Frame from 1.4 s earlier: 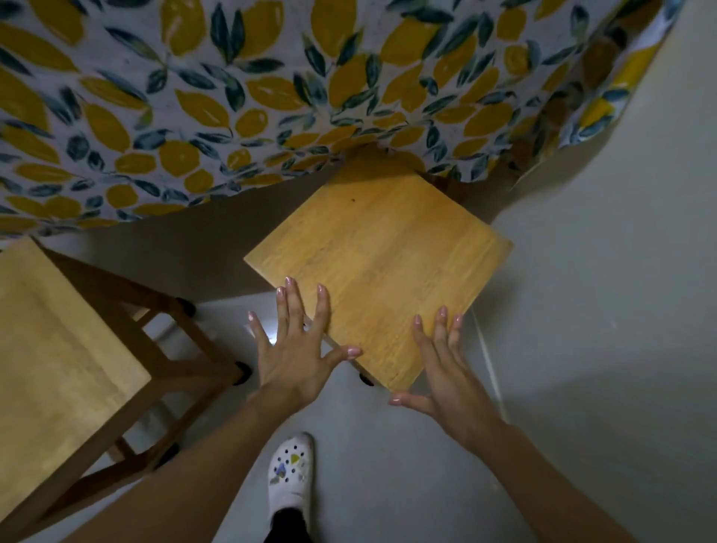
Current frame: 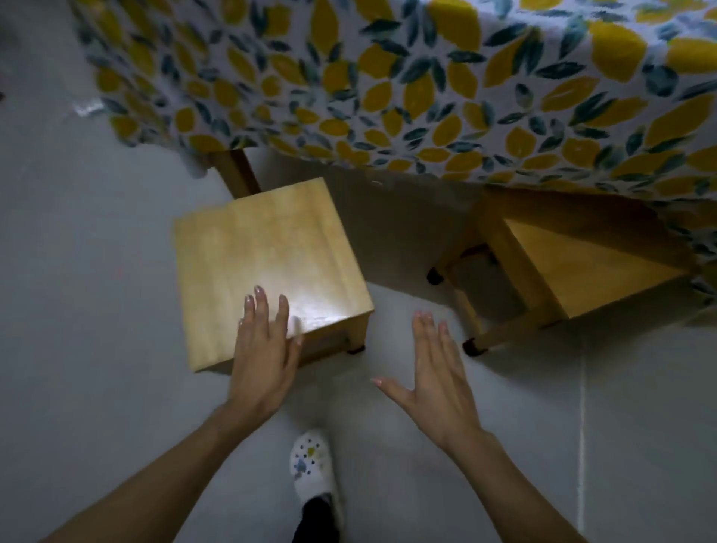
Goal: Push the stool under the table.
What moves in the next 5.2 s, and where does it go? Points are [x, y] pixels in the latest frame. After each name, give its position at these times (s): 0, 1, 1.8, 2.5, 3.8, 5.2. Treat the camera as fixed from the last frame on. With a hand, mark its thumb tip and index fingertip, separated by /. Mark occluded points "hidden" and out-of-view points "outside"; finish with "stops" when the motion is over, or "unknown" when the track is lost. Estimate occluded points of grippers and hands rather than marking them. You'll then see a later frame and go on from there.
square light wooden stool: [272, 272] [288, 240] [293, 163] outside hidden hidden
left hand: [298, 333]/[282, 297] [219, 303]/[212, 260] [252, 213]/[252, 183] outside outside outside
right hand: [372, 376]/[420, 310] [257, 304]/[286, 258] [285, 210]/[314, 181] outside outside outside

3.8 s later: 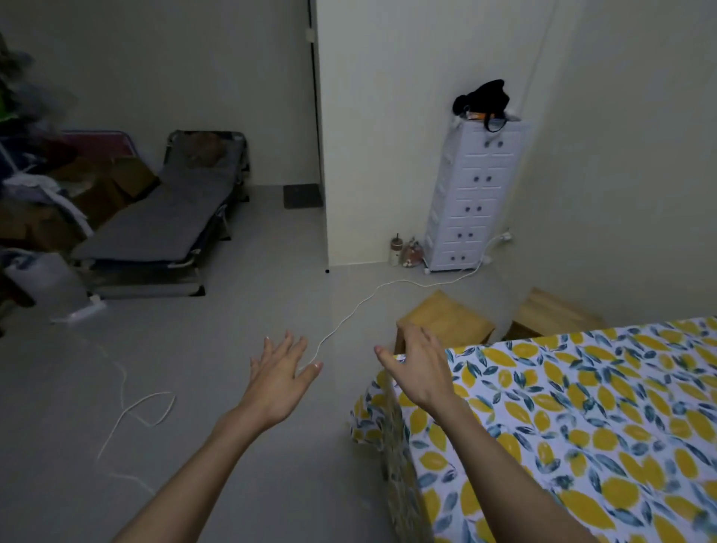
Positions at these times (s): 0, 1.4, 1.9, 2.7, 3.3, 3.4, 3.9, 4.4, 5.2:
square wooden stool: [555, 316] [555, 316] [555, 316] [555, 316] [565, 336] [574, 343] [610, 377] [596, 381] [596, 381]
left hand: [318, 359]/[303, 331] [447, 193]/[456, 189] [493, 196]/[507, 200] [537, 277]/[552, 284] [547, 304]/[559, 311] [555, 309]/[568, 317] [588, 329]/[603, 337] [564, 321]/[580, 327] [448, 292]/[467, 307]
right hand: [379, 343]/[399, 323] [474, 205]/[489, 211] [504, 213]/[519, 224] [534, 288]/[544, 305] [544, 310]/[553, 327] [552, 315]/[564, 333] [584, 343]/[605, 363] [555, 326]/[563, 344] [439, 296]/[434, 308]

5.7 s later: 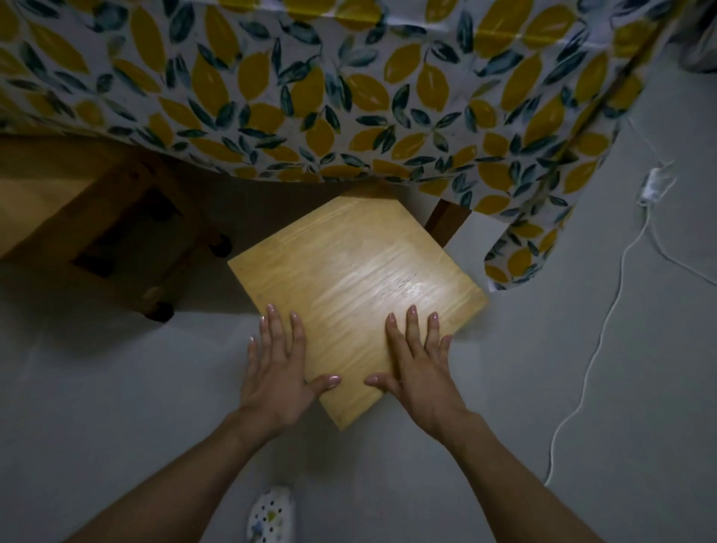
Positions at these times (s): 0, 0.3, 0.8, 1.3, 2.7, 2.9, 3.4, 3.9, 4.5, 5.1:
square wooden stool: [78, 218] [78, 218] [78, 218] [78, 218] [78, 218] [78, 218] [78, 218] [115, 205] [155, 237] [168, 219]
square light wooden stool: [358, 297] [360, 247] [364, 215] [364, 217] [380, 207] stops
left hand: [341, 372]/[292, 310] [346, 291]/[302, 238] [353, 227]/[312, 181] [352, 228]/[312, 181] [149, 177]/[113, 152] [11, 190]/outside outside outside outside outside
right hand: [364, 372]/[392, 311] [368, 293]/[391, 242] [373, 231]/[393, 188] [374, 231]/[394, 188] [290, 119]/[308, 93] [186, 126]/[213, 96] outside outside [50, 280]/[17, 216] [0, 211]/[23, 157]

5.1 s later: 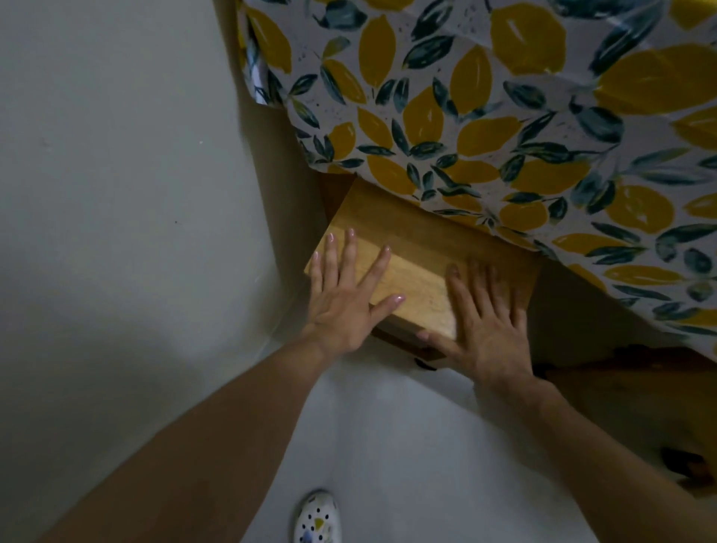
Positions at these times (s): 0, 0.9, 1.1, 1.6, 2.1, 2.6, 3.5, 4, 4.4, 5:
square wooden stool: [420, 269] [364, 265] [364, 265] [364, 265] [364, 265] [364, 265] [364, 265] [364, 265] hidden hidden
left hand: [398, 294]/[385, 243] [684, 461]/[682, 403] outside outside outside outside unknown
right hand: [419, 327]/[456, 266] outside outside outside outside outside unknown

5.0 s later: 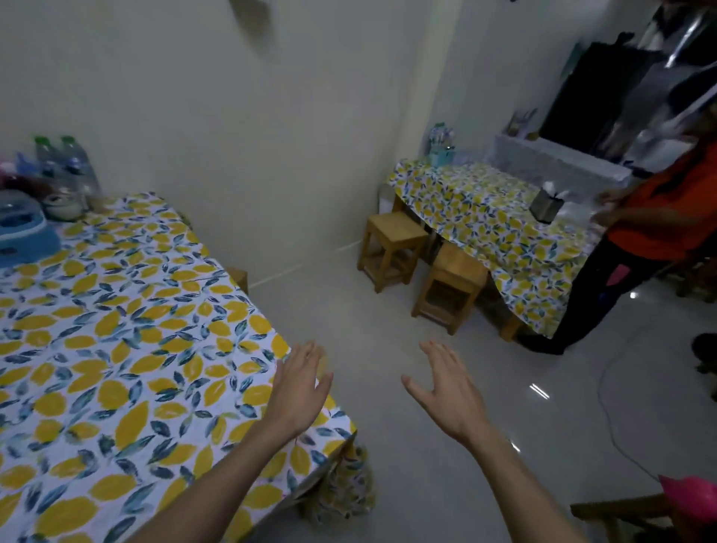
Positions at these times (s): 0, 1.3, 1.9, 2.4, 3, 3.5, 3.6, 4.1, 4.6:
square wooden stool: [237, 280] [237, 280] [237, 280] [206, 294] [224, 315] [201, 325] [196, 327] [186, 323] [186, 323]
left hand: [331, 367]/[320, 345] [305, 229]/[280, 238] [243, 269]/[224, 282] [231, 288]/[217, 300] [257, 278]/[244, 293] [233, 275]/[220, 290] [229, 274]/[216, 289] [234, 280]/[220, 287] [296, 340]/[295, 356]
right hand: [405, 373]/[423, 338] [314, 209]/[298, 196] [243, 262]/[222, 260] [243, 288]/[216, 281] [257, 270]/[230, 270] [230, 266]/[205, 269] [225, 266]/[200, 269] [220, 267]/[199, 270] [279, 321]/[256, 328]

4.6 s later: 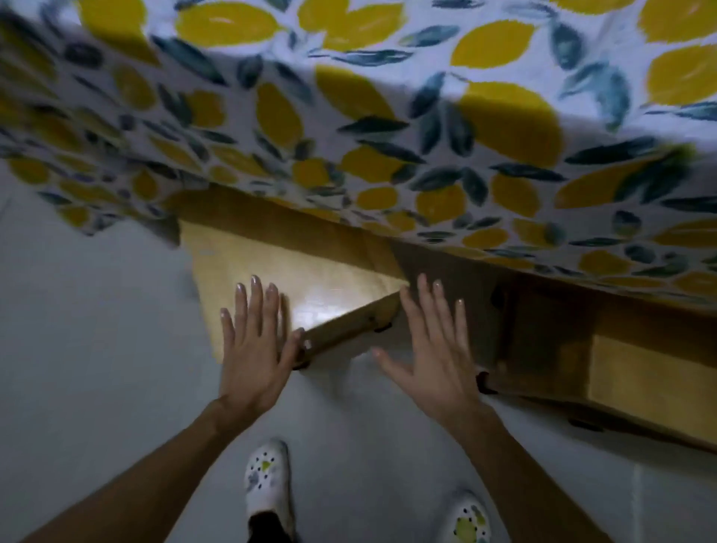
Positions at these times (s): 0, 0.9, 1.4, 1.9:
square light wooden stool: [291, 274] [296, 261] [287, 250] [272, 254]
left hand: [299, 327]/[272, 286] [169, 301]/[176, 248] [181, 268]/[187, 226] [197, 267]/[195, 231]
right hand: [376, 346]/[406, 286] [237, 320]/[270, 269] [229, 286]/[258, 241] [236, 277]/[264, 234]

